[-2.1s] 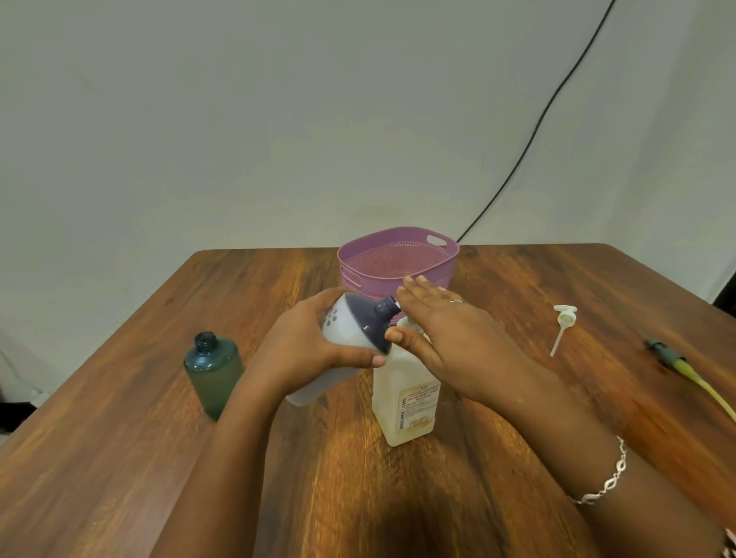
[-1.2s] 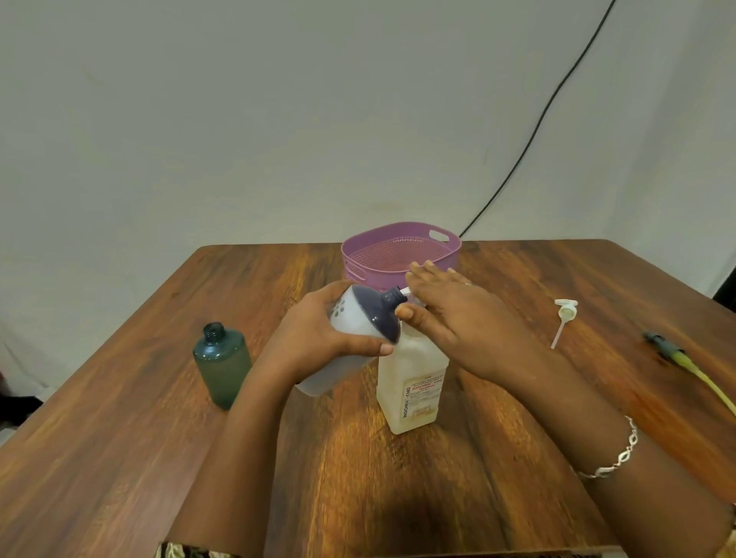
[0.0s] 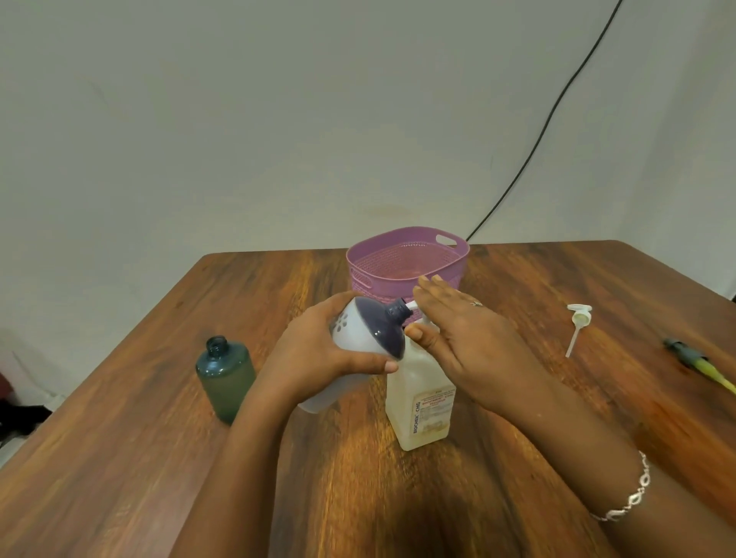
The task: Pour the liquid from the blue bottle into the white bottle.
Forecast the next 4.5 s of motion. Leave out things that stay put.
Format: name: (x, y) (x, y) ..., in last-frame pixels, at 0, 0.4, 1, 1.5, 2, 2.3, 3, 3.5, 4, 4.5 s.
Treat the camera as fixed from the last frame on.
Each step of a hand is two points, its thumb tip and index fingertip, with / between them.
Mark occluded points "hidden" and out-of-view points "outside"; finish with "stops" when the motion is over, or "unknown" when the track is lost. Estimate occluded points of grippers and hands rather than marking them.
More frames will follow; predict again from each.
right hand: (420, 327)/(406, 270) (420, 302)/(415, 283) (413, 306)/(413, 291) (407, 243)/(409, 243) (386, 362)/(413, 255) (392, 398)/(406, 276) (407, 372)/(406, 260) (384, 378)/(405, 260) (388, 366)/(417, 259) (393, 364)/(420, 309)

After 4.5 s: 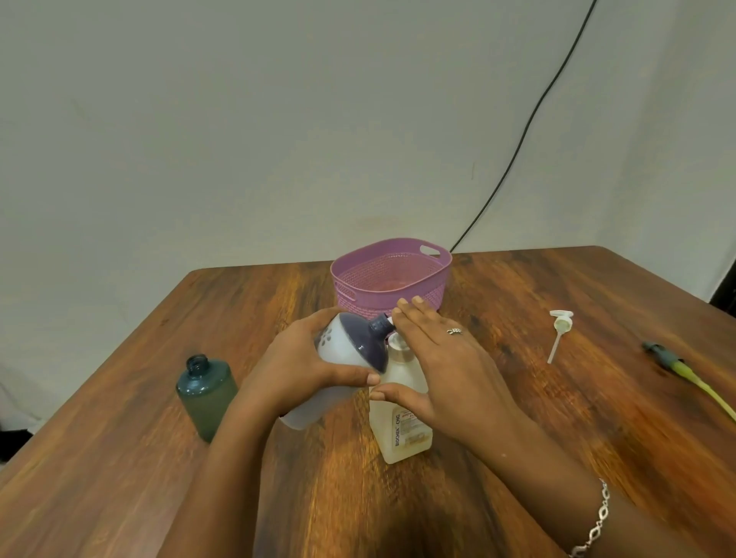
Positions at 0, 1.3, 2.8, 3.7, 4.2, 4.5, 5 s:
right hand: (367, 377)/(396, 321) (400, 299)/(398, 297) (394, 310)/(394, 309) (391, 313)/(391, 314) (392, 312)/(396, 313) (387, 318)/(391, 322) (387, 318)/(390, 322)

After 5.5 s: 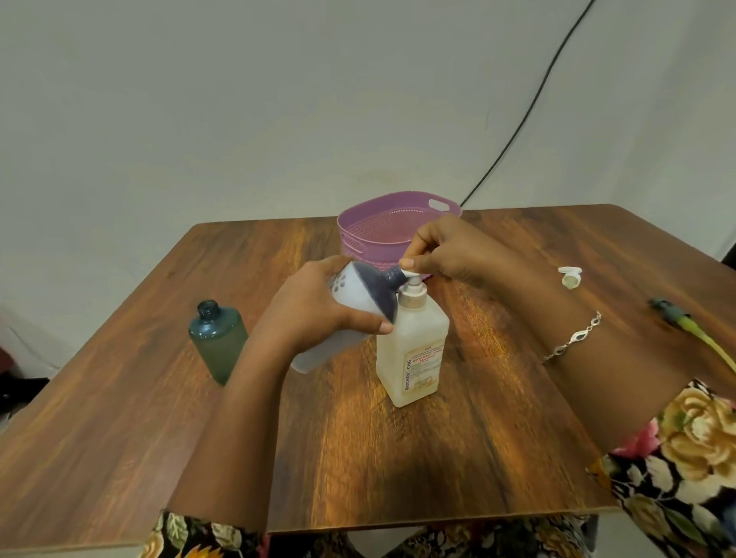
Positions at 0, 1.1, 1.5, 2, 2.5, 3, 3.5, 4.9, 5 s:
blue-topped bottle with flower pattern: (351, 311) (352, 309) (350, 309) (349, 307) (352, 306) (348, 305) (350, 304) (346, 296) (345, 306)
left hand: (397, 327)/(372, 272) (396, 323)/(371, 264) (395, 321)/(372, 267) (390, 320)/(371, 264) (401, 333)/(378, 271) (397, 327)/(378, 271) (389, 319)/(374, 268) (390, 312)/(370, 249) (392, 323)/(371, 258)
right hand: (398, 266)/(403, 270) (397, 264)/(404, 266) (397, 262)/(403, 267) (395, 258)/(403, 262) (393, 257)/(401, 261) (391, 254)/(399, 262) (392, 253)/(401, 259) (395, 248)/(403, 252) (393, 253)/(401, 259)

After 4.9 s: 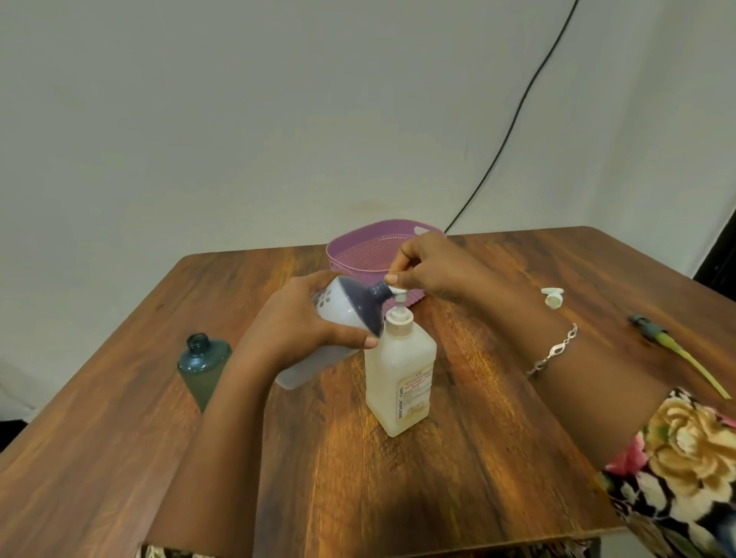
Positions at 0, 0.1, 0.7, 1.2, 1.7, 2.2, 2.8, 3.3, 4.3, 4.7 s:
blue-topped bottle with flower pattern: (336, 327) (335, 336) (337, 343) (337, 344) (337, 345) (338, 347) (341, 352) (342, 352) (337, 365) (339, 386)
left hand: (379, 340)/(358, 280) (381, 352)/(359, 288) (390, 361)/(362, 301) (387, 355)/(363, 305) (379, 350)/(364, 305) (382, 351)/(364, 309) (383, 353)/(364, 312) (384, 354)/(364, 311) (380, 365)/(359, 311) (375, 396)/(348, 320)
right hand: (382, 278)/(389, 282) (380, 282)/(388, 288) (378, 281)/(387, 289) (380, 283)/(385, 291) (377, 281)/(387, 287) (375, 281)/(382, 288) (377, 285)/(385, 292) (378, 284)/(385, 292) (387, 272)/(385, 275) (391, 350)/(394, 322)

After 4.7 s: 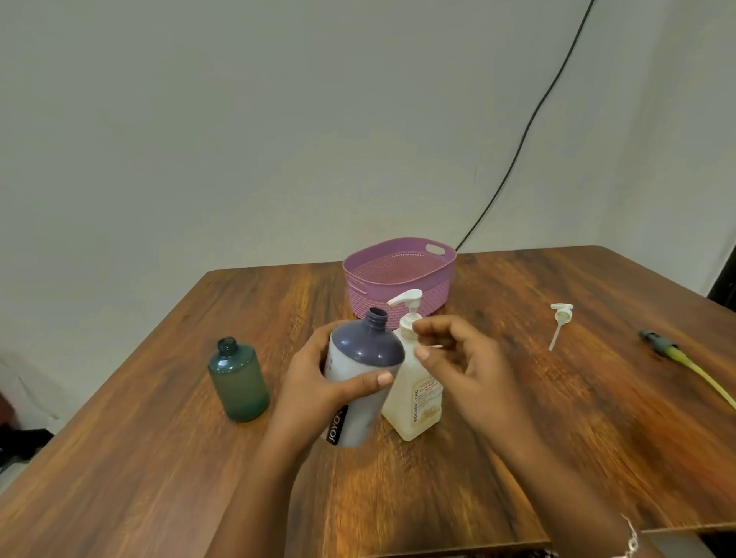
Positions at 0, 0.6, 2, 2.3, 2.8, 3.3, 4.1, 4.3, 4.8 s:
blue-topped bottle with flower pattern: (359, 379) (461, 407) (455, 397) (451, 397) (435, 394) (425, 392) (437, 361) (434, 350) (430, 348)
white pump bottle: (414, 384) (414, 384) (387, 358) (380, 359) (378, 367) stops
left hand: (392, 385)/(367, 322) (400, 339)/(399, 327) (406, 341)/(363, 312) (401, 344)/(349, 320) (347, 289)/(360, 276) (368, 291)/(380, 284) (385, 284)/(378, 281) (379, 287)/(373, 282) (368, 303)/(373, 285)
right hand: (406, 347)/(409, 323) (438, 460)/(459, 366) (441, 437)/(455, 352) (434, 437)/(450, 356) (415, 432)/(435, 352) (409, 433)/(423, 346) (419, 389)/(438, 321) (418, 378)/(435, 310) (416, 375)/(433, 306)

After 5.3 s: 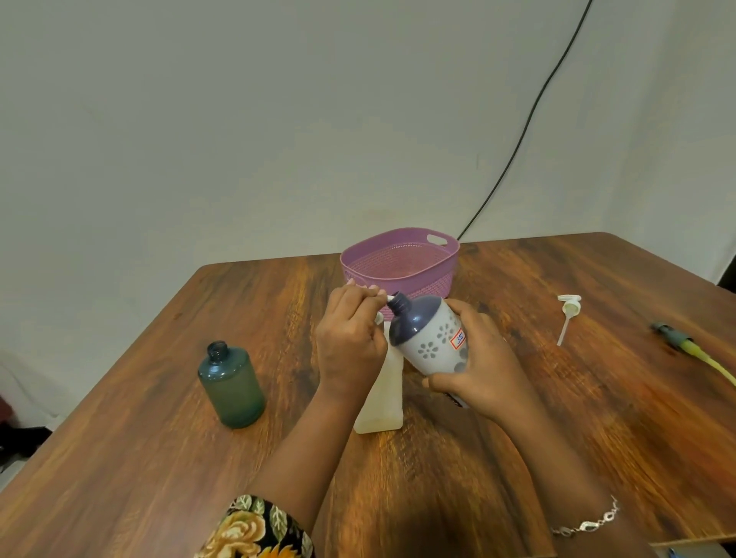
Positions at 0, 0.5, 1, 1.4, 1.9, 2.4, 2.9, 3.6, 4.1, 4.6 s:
blue-topped bottle with flower pattern: (431, 344) (434, 334) (437, 329) (435, 329) (438, 326) stops
right hand: (420, 378)/(438, 298) (423, 371)/(436, 290) (432, 369)/(438, 287) (430, 369)/(438, 286) (436, 367)/(441, 286) (433, 364)/(439, 281) stops

